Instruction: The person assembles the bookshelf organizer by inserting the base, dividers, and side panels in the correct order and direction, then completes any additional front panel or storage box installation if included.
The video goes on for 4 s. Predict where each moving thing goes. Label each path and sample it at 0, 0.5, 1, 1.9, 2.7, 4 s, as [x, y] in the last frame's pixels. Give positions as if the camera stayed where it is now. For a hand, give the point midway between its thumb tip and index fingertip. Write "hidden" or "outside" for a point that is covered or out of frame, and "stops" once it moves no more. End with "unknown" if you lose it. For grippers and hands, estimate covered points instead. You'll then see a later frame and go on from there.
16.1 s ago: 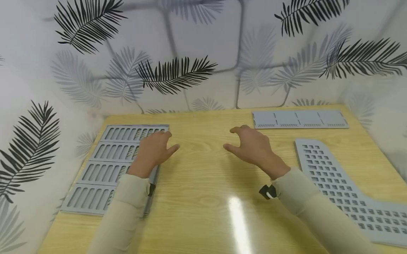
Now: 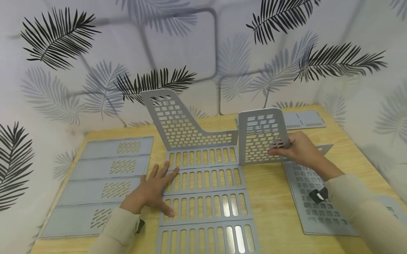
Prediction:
gray L-shaped perforated divider: [263, 142] [261, 142] [251, 143] [251, 141] [225, 145] [187, 147]
left hand: [179, 185] [180, 185] [181, 186] [175, 192] [189, 200] [201, 213]
right hand: [265, 151] [263, 151] [255, 152] [287, 153] [264, 155] [235, 158]

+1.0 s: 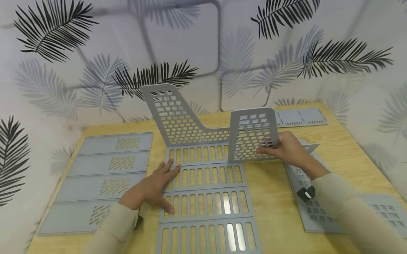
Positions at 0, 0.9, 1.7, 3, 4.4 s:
gray L-shaped perforated divider: [253, 140] [254, 139] [227, 142] [188, 144] [177, 145]
left hand: [181, 183] [175, 190] [189, 198] [201, 210] [167, 160]
right hand: [256, 150] [288, 151] [265, 153] [236, 155] [259, 148]

